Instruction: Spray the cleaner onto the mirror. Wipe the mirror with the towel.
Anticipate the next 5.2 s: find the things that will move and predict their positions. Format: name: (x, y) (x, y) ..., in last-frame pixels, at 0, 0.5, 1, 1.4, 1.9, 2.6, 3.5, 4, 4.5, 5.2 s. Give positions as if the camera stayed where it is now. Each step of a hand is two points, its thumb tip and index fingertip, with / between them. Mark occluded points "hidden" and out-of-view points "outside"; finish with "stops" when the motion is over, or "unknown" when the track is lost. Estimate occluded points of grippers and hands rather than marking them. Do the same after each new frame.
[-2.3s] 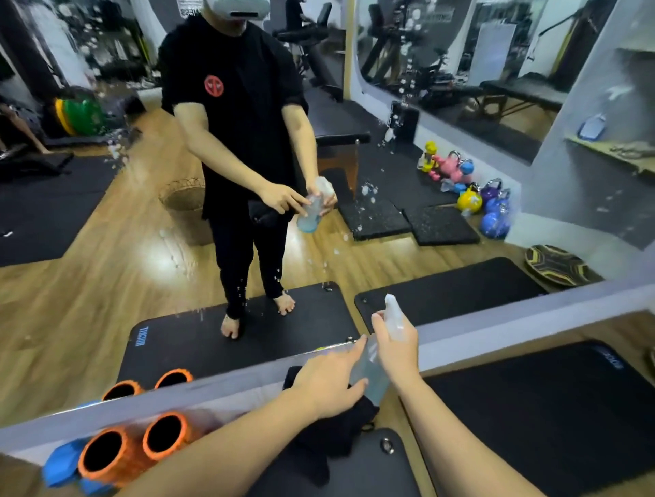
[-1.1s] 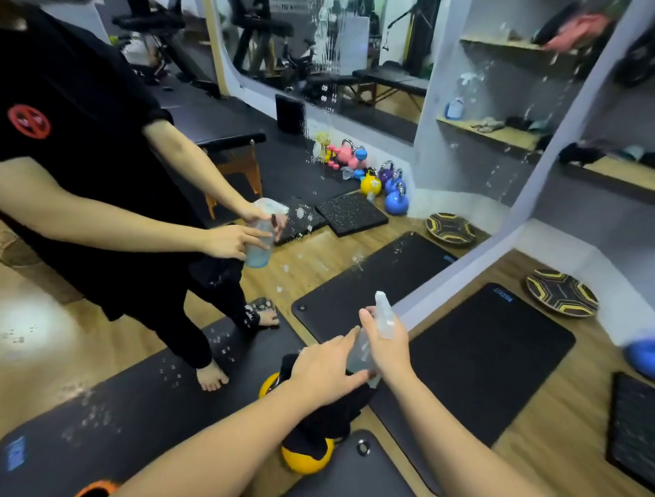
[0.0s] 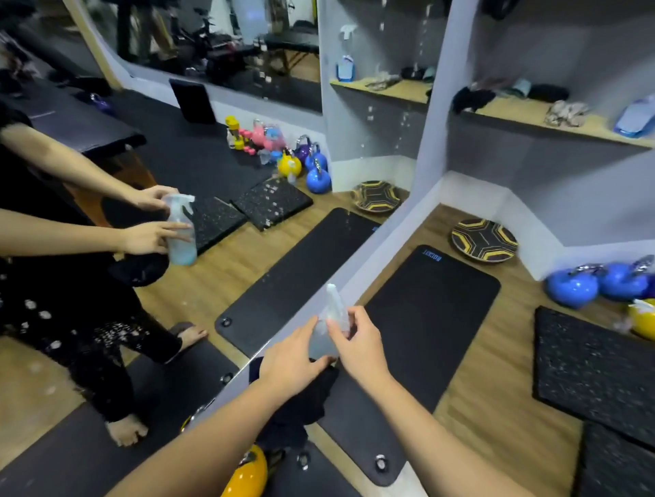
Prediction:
translucent spray bottle: (330, 328) (406, 286) (421, 237) (431, 229) (437, 225) (405, 267) (392, 281) hidden hidden hidden
black towel: (297, 405) (376, 348) (391, 265) (403, 258) (418, 244) (394, 282) (383, 293) (412, 227) (488, 8) outside
left hand: (333, 352)/(318, 311) (393, 291)/(399, 287) (412, 235)/(421, 222) (424, 233)/(431, 213) (431, 228)/(431, 213) (403, 271)/(406, 261) (392, 279)/(392, 270) (421, 207)/(422, 201) outside outside
right hand: (328, 322)/(339, 325) (408, 288)/(410, 287) (423, 237)/(424, 236) (435, 229)/(437, 227) (439, 224)/(442, 223) (405, 270)/(409, 269) (391, 284)/(396, 282) (425, 215)/(419, 210) outside outside

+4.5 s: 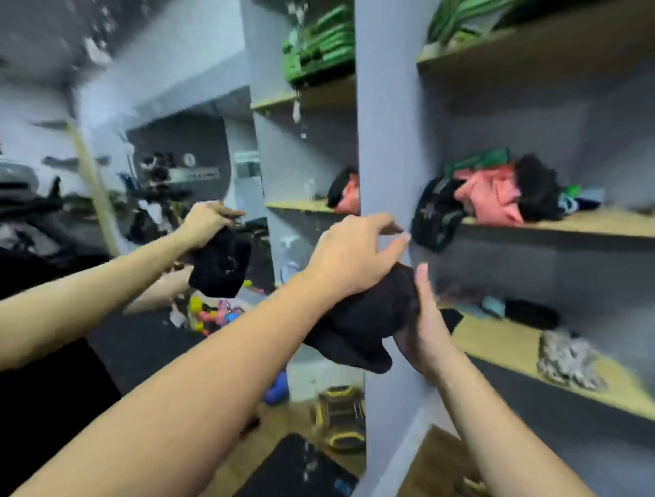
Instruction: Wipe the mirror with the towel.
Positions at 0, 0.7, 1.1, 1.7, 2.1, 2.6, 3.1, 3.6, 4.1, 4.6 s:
black towel: (366, 320) (373, 137) (373, 100) (373, 59) (387, 54) (389, 32) (322, 41) (311, 10) outside outside
left hand: (408, 234)/(400, 234) (374, 1)/(344, 52) (392, 55)/(359, 59) (368, 25)/(366, 26) (399, 35)/(367, 47) (367, 11)/outside (316, 41)/outside outside outside outside
right hand: (408, 260)/(370, 262) (358, 128)/(367, 123) (383, 82)/(375, 72) (411, 98)/(400, 85) (383, 74)/(394, 41) (377, 23)/(398, 10) (280, 61)/(300, 13) (282, 28)/outside outside outside

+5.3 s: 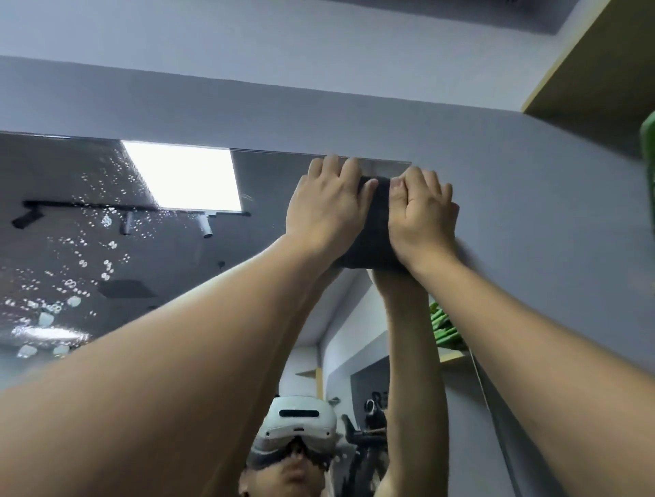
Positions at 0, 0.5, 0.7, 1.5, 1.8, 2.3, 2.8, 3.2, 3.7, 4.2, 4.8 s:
black towel: (374, 220) (379, 349) (381, 420) (263, 291) (261, 197) (243, 197) (174, 343) (233, 359) (237, 209) (200, 195) (175, 350)
left hand: (368, 179)/(346, 183) (362, 309)/(337, 315) (359, 381)/(332, 388) (249, 240)/(230, 250) (253, 153)/(238, 150) (234, 154)/(218, 154) (165, 362)/(170, 288) (206, 426)/(214, 302) (250, 216)/(249, 149) (214, 197)/(203, 138) (165, 378)/(198, 295)
right hand: (399, 179)/(400, 194) (412, 315)/(407, 310) (416, 393)/(411, 372) (275, 257)/(274, 232) (268, 157)/(271, 145) (247, 159)/(260, 153) (184, 343)/(192, 297) (296, 246)/(293, 247) (314, 246)/(308, 212) (308, 234)/(306, 219) (254, 235)/(239, 215)

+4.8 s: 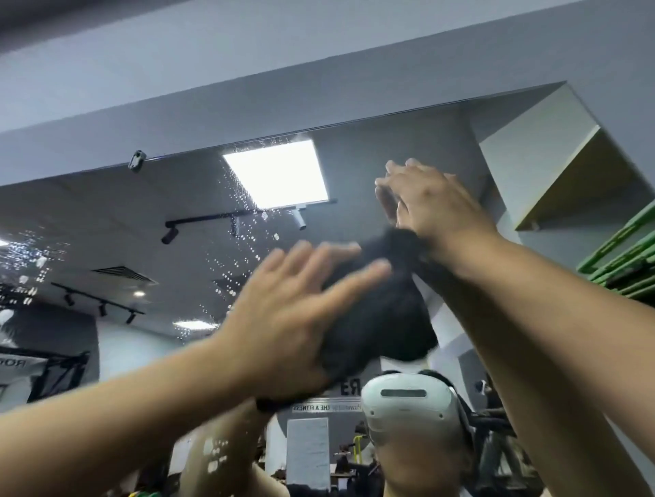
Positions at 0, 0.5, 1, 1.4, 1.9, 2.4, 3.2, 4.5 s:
black towel: (363, 313) (266, 156) (341, 331) (246, 219) (249, 219) (254, 352) (230, 285) (159, 174)
left hand: (358, 338)/(374, 258) (280, 150)/(256, 113) (334, 381)/(334, 291) (240, 213)/(238, 168) (255, 222)/(249, 175) (241, 393)/(257, 316) (225, 321)/(239, 251) (169, 170)/(156, 144)
right hand: (402, 197)/(378, 182) (400, 200)/(384, 184) (347, 196)/(332, 186) (341, 216)/(334, 209) (344, 216)/(334, 208) (289, 228)/(288, 204) (291, 238)/(297, 223) (247, 239)/(242, 235)

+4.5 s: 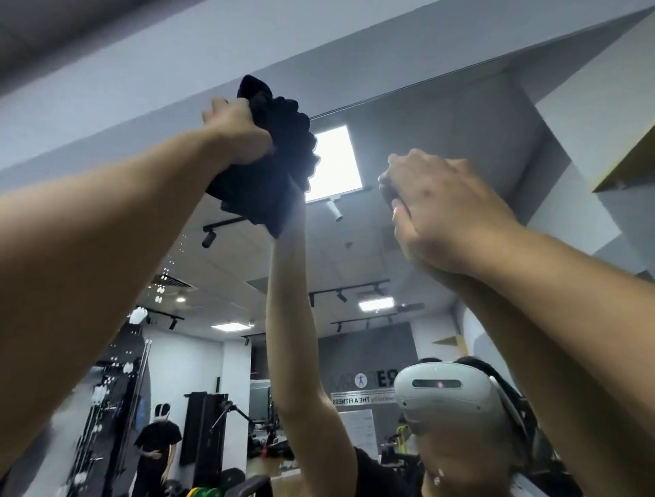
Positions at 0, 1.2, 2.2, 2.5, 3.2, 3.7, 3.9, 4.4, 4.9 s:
black towel: (261, 154) (252, 241) (221, 330) (164, 209) (169, 324) (123, 257) (129, 184) (133, 302) (84, 301)
left hand: (275, 147)/(254, 123) (253, 253)/(246, 217) (212, 357)/(211, 307) (172, 202)/(149, 174) (169, 354)/(159, 311) (129, 260)/(116, 227) (128, 177)/(110, 155) (132, 325)/(121, 289) (83, 316)/(81, 281)
right hand: (396, 203)/(392, 198) (318, 212)/(312, 201) (241, 212)/(251, 210) (246, 222)/(252, 205) (171, 203)/(182, 204) (176, 234)/(180, 222) (173, 237)/(182, 225) (179, 227)/(179, 223) (129, 243)/(136, 237)

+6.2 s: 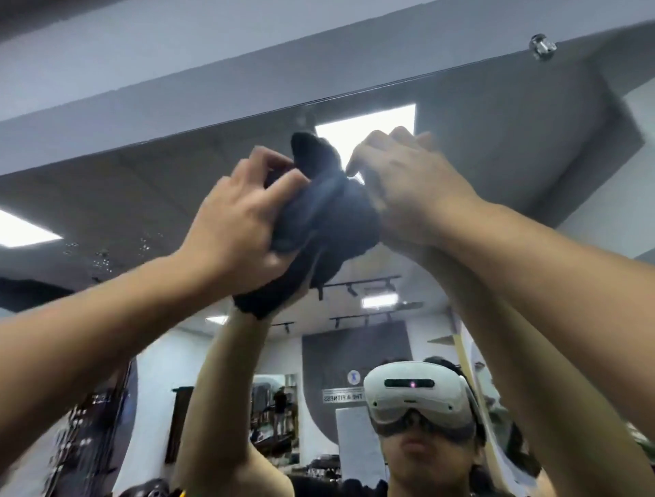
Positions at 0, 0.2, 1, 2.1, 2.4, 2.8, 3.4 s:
black towel: (312, 223) (273, 135) (271, 398) (180, 400) (152, 339) (149, 148) (134, 377)
left hand: (306, 237)/(302, 189) (282, 130)/(263, 100) (246, 429)/(275, 382) (173, 437)/(186, 389) (143, 364)/(154, 315) (146, 152)/(135, 109) (127, 423)/(135, 369)
right hand: (360, 169)/(353, 172) (362, 167)/(355, 167) (270, 183)/(267, 173) (256, 193)/(258, 188) (212, 202)/(214, 194) (217, 205)/(220, 201) (158, 218)/(160, 206)

